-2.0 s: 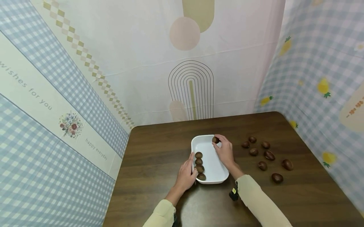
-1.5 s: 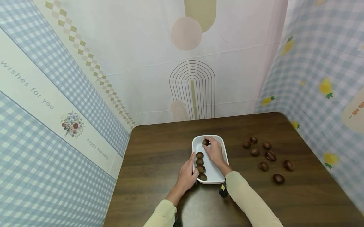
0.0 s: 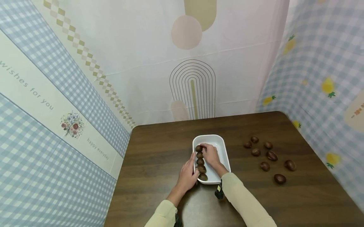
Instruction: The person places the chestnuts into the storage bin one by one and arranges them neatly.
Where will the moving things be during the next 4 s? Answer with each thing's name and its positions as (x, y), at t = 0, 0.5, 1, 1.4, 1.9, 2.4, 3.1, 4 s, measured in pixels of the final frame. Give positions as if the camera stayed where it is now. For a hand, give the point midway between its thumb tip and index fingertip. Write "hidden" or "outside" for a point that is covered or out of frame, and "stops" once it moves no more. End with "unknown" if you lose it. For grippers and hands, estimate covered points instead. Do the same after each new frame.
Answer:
brown chestnut: (271, 156) (271, 156) (271, 156) (271, 156) (269, 153) (271, 154) (271, 147) (232, 144)
right hand: (203, 146) (205, 142) (228, 132) (256, 135) (269, 148) (271, 153) (271, 145) (232, 143)

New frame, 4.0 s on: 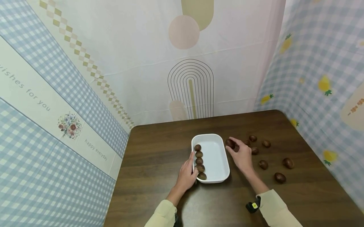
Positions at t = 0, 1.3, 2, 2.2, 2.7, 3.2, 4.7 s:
brown chestnut: (230, 143) (210, 159) (209, 167) (211, 176) stops
right hand: (230, 142) (209, 159) (209, 168) (209, 167) (214, 160) (231, 145) (281, 173)

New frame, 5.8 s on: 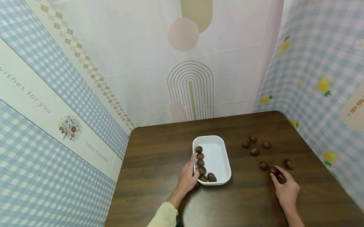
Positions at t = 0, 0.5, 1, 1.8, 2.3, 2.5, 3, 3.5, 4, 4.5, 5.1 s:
brown chestnut: (273, 170) (259, 160) (238, 154) (215, 155) (209, 157) (208, 160) (208, 165) (210, 168) stops
right hand: (275, 170) (261, 160) (238, 153) (215, 155) (210, 157) (209, 159) (209, 164) (212, 165) (214, 159) (229, 144) (253, 139)

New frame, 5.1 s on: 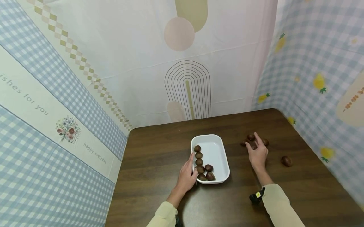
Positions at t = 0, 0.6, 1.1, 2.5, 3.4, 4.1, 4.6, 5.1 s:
brown chestnut: (254, 149) (255, 149) (253, 149) (245, 142) (218, 139) (208, 148) (207, 155) (207, 160)
right hand: (251, 137) (253, 144) (253, 147) (246, 141) (219, 139) (208, 148) (208, 156) (207, 154)

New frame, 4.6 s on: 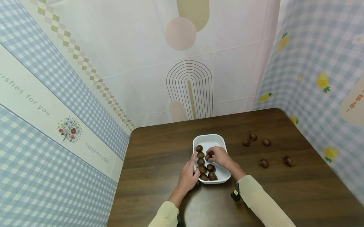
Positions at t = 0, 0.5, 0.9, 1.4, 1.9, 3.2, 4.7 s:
brown chestnut: (289, 161) (289, 161) (289, 161) (289, 161) (289, 161) (289, 161) (252, 142)
right hand: (209, 157) (209, 155) (209, 149) (223, 137) (251, 134) (292, 161) (253, 142)

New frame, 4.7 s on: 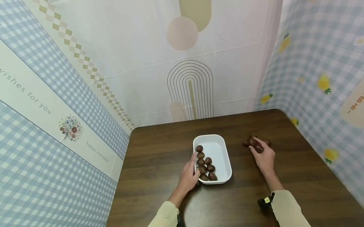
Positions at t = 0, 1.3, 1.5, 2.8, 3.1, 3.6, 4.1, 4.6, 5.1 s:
brown chestnut: (253, 143) (210, 144) (208, 146) (208, 152) stops
brown chestnut: (246, 144) (246, 144) (246, 144) (246, 144) (246, 144) (246, 144) (246, 145) (243, 146) (234, 140)
right hand: (253, 142) (211, 143) (210, 146) (218, 138) (235, 133) (247, 140) (245, 142) (243, 145) (232, 138)

